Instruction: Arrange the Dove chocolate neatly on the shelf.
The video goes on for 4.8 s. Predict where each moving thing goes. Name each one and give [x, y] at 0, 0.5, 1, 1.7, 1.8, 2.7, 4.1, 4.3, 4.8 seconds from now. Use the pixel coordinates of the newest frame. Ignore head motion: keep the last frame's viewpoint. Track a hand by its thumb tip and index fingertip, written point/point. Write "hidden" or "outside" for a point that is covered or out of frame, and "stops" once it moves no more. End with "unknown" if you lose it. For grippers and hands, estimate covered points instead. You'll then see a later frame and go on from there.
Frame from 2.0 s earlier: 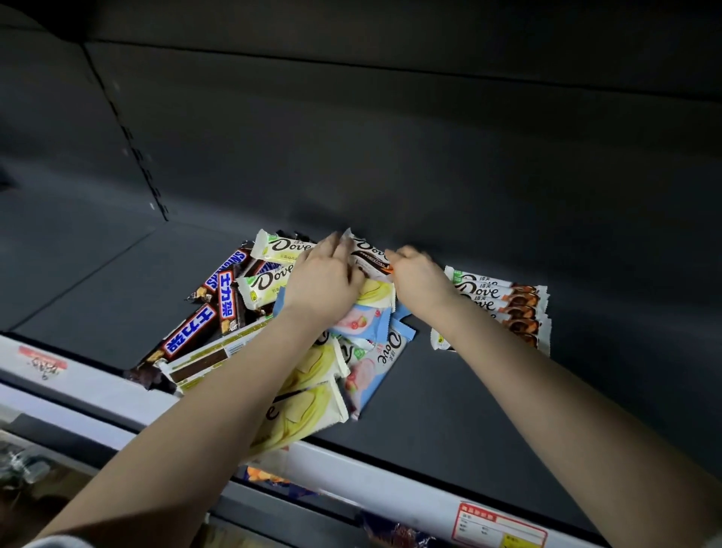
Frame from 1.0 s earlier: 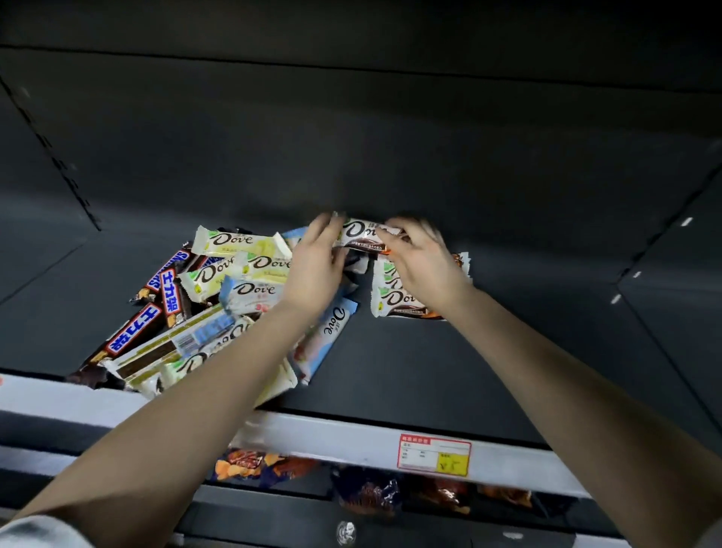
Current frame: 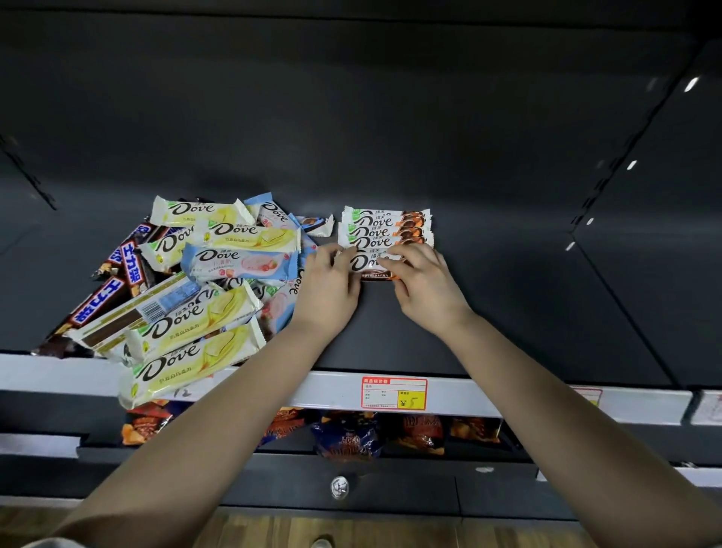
white and brown Dove chocolate bar: [377, 266] [378, 268] [378, 268] [392, 273] stops
yellow Dove chocolate bar: [194, 321] [194, 321] [194, 321] [194, 321] [194, 321] [224, 307] [240, 272] [263, 264] [239, 284]
left hand: [351, 276]/[348, 251] [359, 279]/[352, 248] [359, 279]/[349, 241] [304, 252]/[292, 208] [276, 259]/[261, 215] [186, 287]/[168, 255] [206, 314]/[209, 317] [204, 289]/[213, 306] [183, 282]/[181, 290]
right hand: [400, 281]/[385, 260] [392, 285]/[384, 265] [388, 281]/[382, 266] [321, 259]/[311, 243] [297, 265]/[284, 251] [223, 277]/[209, 251] [263, 288]/[246, 251] [280, 283]/[267, 246] [242, 296]/[227, 272]

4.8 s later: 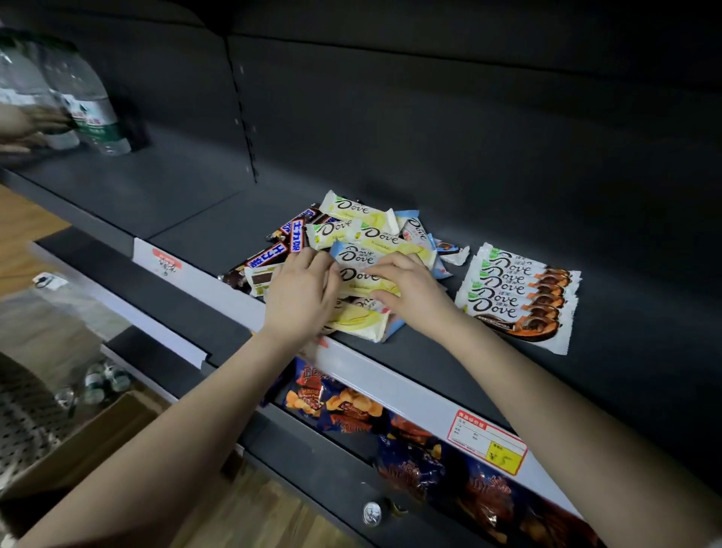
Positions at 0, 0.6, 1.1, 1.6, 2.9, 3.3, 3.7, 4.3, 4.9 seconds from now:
yellow Dove chocolate bar: [352, 318] [337, 315] [413, 270] [590, 312] [684, 347] [676, 325] [677, 322] [691, 324] [691, 324]
yellow Dove chocolate bar: [370, 280] [386, 285] stops
left hand: [335, 263]/[328, 269] [331, 308]/[311, 294] [402, 283]/[395, 254] [553, 322]/[572, 285] [631, 337]/[651, 313] [625, 319]/[636, 295] [630, 314]/[629, 295] [605, 308]/[605, 272] [401, 272]/[396, 244]
right hand: [370, 291]/[365, 267] [340, 331]/[331, 295] [430, 294]/[425, 256] [603, 341]/[606, 299] outside outside outside/[712, 352] [689, 344]/[696, 324] [472, 298]/[470, 280]

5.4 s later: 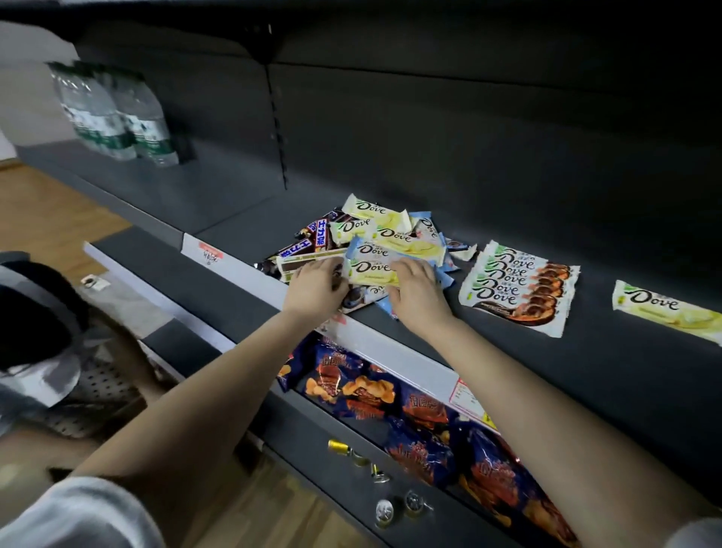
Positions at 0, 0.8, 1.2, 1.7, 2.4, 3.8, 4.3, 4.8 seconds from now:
yellow Dove chocolate bar: [379, 270] [462, 262] [583, 289] [673, 343] [667, 319] stops
left hand: [343, 278]/[340, 259] [432, 268]/[432, 238] [546, 291]/[549, 259] [616, 325]/[629, 304] [611, 315]/[617, 287] [639, 329]/[639, 283] [500, 263]/[495, 233] [373, 249]/[367, 229]
right hand: [388, 285]/[392, 262] [470, 281]/[475, 251] [593, 308]/[616, 281] [719, 380]/[711, 340] [716, 358]/[707, 314] [690, 345]/[697, 325] [549, 257]/[546, 243] [432, 250]/[430, 226]

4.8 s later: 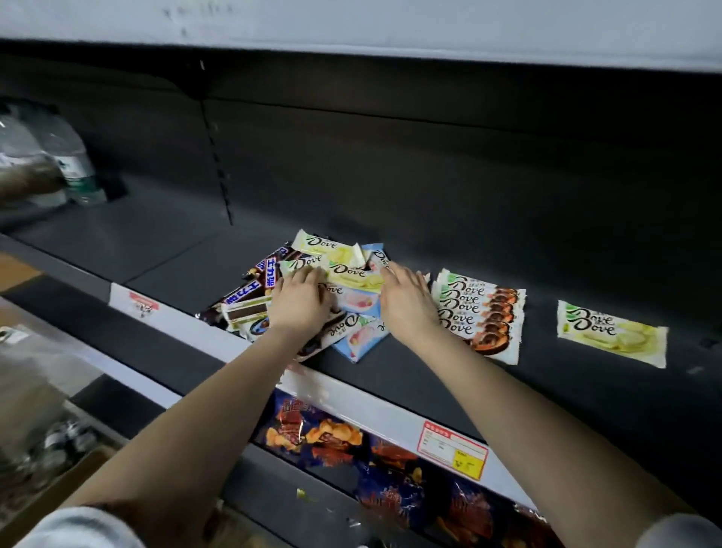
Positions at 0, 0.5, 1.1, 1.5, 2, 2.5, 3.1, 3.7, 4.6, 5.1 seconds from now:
yellow Dove chocolate bar: [352, 275] [353, 277] [358, 293] [370, 305] [369, 312] [368, 305] [491, 310] [614, 379] [602, 344] [603, 344]
left hand: [327, 287]/[320, 266] [314, 284]/[309, 271] [319, 288]/[320, 259] [322, 293]/[335, 267] [333, 317]/[341, 285] [345, 317]/[343, 285] [464, 320]/[466, 283] [572, 372]/[584, 342] [564, 342]/[562, 317] [572, 342]/[563, 307]
right hand: [388, 285]/[383, 260] [364, 287]/[380, 263] [357, 315]/[368, 281] [369, 329]/[379, 295] [366, 329]/[390, 299] [391, 330]/[395, 295] [526, 344]/[531, 299] [641, 405]/[650, 369] [627, 363]/[651, 340] [632, 364]/[651, 339]

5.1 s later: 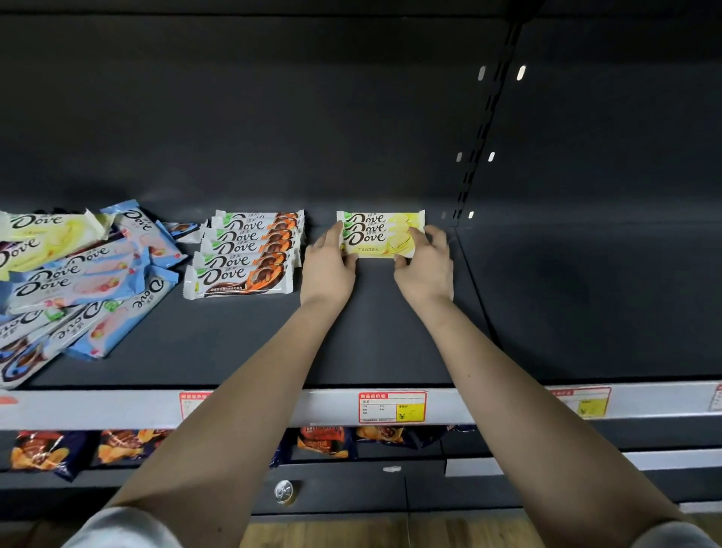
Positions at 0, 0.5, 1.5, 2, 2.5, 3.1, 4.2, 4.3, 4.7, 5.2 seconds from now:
yellow Dove chocolate bar: [39, 247] [39, 247] [39, 247] [31, 254] [34, 241] [26, 218] [369, 249] [384, 264] [381, 277] [375, 259]
left hand: [349, 250]/[337, 218] [355, 253]/[347, 213] outside outside/[10, 246] [0, 264]/outside outside [318, 270]/[341, 235] [342, 284]/[361, 257] [337, 287]/[356, 276] [341, 274]/[354, 263]
right hand: [400, 254]/[413, 226] [379, 258]/[380, 215] [46, 262]/[40, 211] [39, 257]/[31, 223] [38, 259]/[37, 222] [66, 243]/[43, 200] [404, 282]/[379, 244] [418, 292]/[397, 263] [416, 292]/[389, 266] [416, 272]/[387, 254]

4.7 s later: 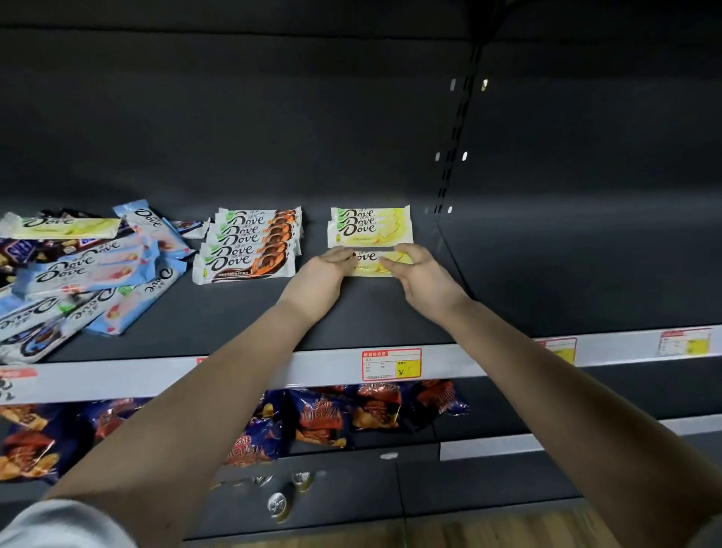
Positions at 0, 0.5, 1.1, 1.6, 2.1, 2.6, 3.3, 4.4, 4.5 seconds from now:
yellow Dove chocolate bar: [375, 262] [368, 248] [368, 246] [370, 244] [372, 243] [371, 239] [370, 239] [361, 243] [361, 243]
left hand: [335, 272]/[352, 262] [337, 261]/[349, 252] [328, 260]/[337, 241] [338, 253]/[340, 228] [334, 247]/[342, 228] [334, 249]/[338, 252] [330, 251]/[339, 234] [3, 268]/outside outside
right hand: [406, 273]/[381, 252] [405, 258]/[378, 244] [405, 256]/[382, 242] [402, 253]/[385, 241] [407, 251]/[396, 235] [405, 253]/[394, 233] [403, 251]/[398, 220] [47, 269]/[19, 220] [46, 260]/[24, 212]

